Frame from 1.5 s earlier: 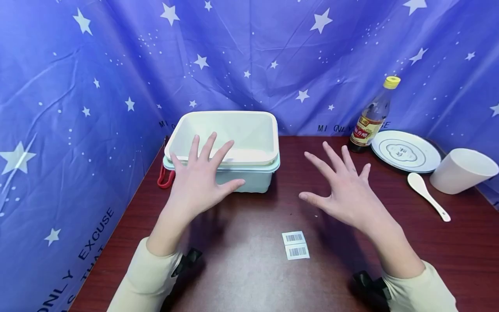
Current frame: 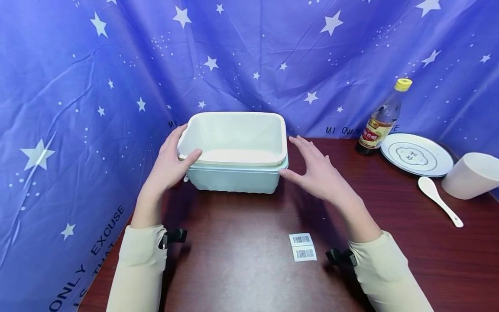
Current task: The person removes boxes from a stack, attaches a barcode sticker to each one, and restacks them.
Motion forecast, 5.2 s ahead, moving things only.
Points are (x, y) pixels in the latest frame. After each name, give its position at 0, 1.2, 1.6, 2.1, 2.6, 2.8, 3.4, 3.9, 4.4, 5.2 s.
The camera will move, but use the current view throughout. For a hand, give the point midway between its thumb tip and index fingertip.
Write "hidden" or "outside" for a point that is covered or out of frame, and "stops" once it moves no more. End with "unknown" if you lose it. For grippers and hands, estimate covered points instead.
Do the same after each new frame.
cream plastic box: (233, 140) (231, 140) (232, 140) (231, 139) (232, 134) (232, 133) (232, 127) (232, 119) (235, 111) (274, 117)
left hand: (196, 137) (194, 145) (199, 147) (197, 145) (194, 139) (194, 137) (192, 133) (184, 127) (180, 122) (213, 122)
right hand: (288, 154) (276, 149) (275, 147) (275, 145) (278, 142) (280, 141) (280, 136) (290, 130) (305, 125) (342, 125)

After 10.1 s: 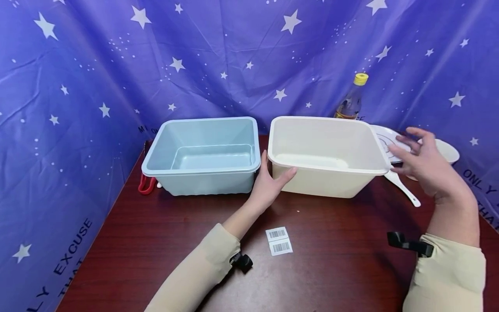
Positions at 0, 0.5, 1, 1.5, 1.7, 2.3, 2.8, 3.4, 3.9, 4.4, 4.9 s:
pale blue sticker backing sheet: (278, 241) (278, 241) (278, 241) (278, 241) (278, 241) (276, 234) (261, 218) (261, 212) (261, 217) (264, 221) (265, 222)
white barcode sticker: (277, 233) (277, 233) (277, 233) (277, 233) (277, 233) (273, 227) (261, 210) (261, 206) (260, 213) (261, 214) (264, 215)
white barcode sticker: (281, 247) (281, 247) (281, 247) (281, 247) (281, 247) (277, 240) (262, 224) (262, 218) (263, 221) (265, 225) (267, 226)
left hand: (283, 159) (281, 179) (269, 200) (268, 219) (269, 226) (271, 229) (259, 212) (261, 212) (264, 213) (266, 216) (267, 217)
right hand: (402, 139) (399, 124) (309, 176) (288, 223) (290, 229) (282, 232) (269, 218) (269, 213) (266, 215) (264, 216) (268, 214)

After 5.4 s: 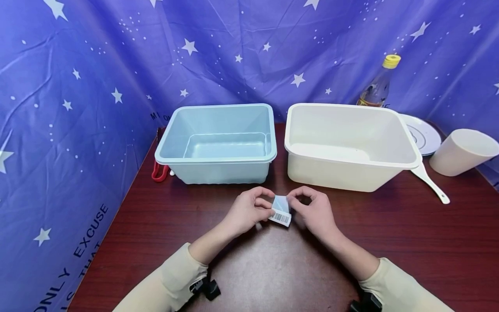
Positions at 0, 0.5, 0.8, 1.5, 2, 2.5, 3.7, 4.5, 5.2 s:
pale blue sticker backing sheet: (281, 211) (280, 210) (278, 214) (277, 220) stops
white barcode sticker: (287, 205) (292, 194) (293, 193) (278, 211) (284, 213) (280, 195) (312, 187) (315, 182) (317, 180)
left hand: (279, 207) (277, 207) (277, 211) (280, 205) (282, 205) (275, 196) (307, 189) (311, 187) (312, 186)
right hand: (292, 199) (304, 189) (306, 186) (286, 201) (283, 205) (295, 193) (324, 190) (327, 188) (331, 186)

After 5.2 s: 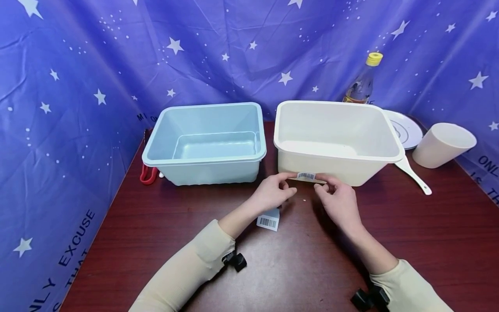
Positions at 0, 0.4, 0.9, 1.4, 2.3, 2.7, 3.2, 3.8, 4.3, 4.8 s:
left hand: (301, 182) (302, 183) (302, 183) (302, 182) (302, 182) (301, 184) (291, 180) (265, 191) (256, 199) (263, 212)
right hand: (320, 182) (319, 183) (320, 184) (317, 185) (309, 184) (307, 183) (302, 183) (293, 194) (276, 196) (274, 198)

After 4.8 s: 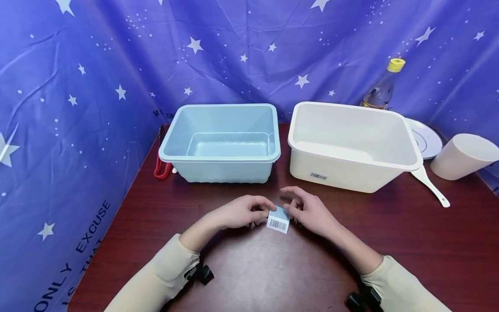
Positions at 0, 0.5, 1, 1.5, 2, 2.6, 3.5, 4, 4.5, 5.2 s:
pale blue sticker backing sheet: (278, 218) (275, 210) (275, 206) (278, 198) (278, 196) (280, 196) (270, 195) (263, 196) (270, 210) (270, 210)
white barcode sticker: (278, 224) (275, 213) (274, 211) (277, 205) (277, 202) (278, 204) (275, 203) (277, 194) (277, 194) (284, 193)
left hand: (274, 213) (274, 203) (277, 200) (275, 197) (273, 193) (282, 201) (267, 190) (262, 191) (267, 196) (283, 203)
right hand: (286, 201) (287, 204) (283, 207) (286, 203) (289, 204) (281, 211) (284, 208) (288, 204) stops

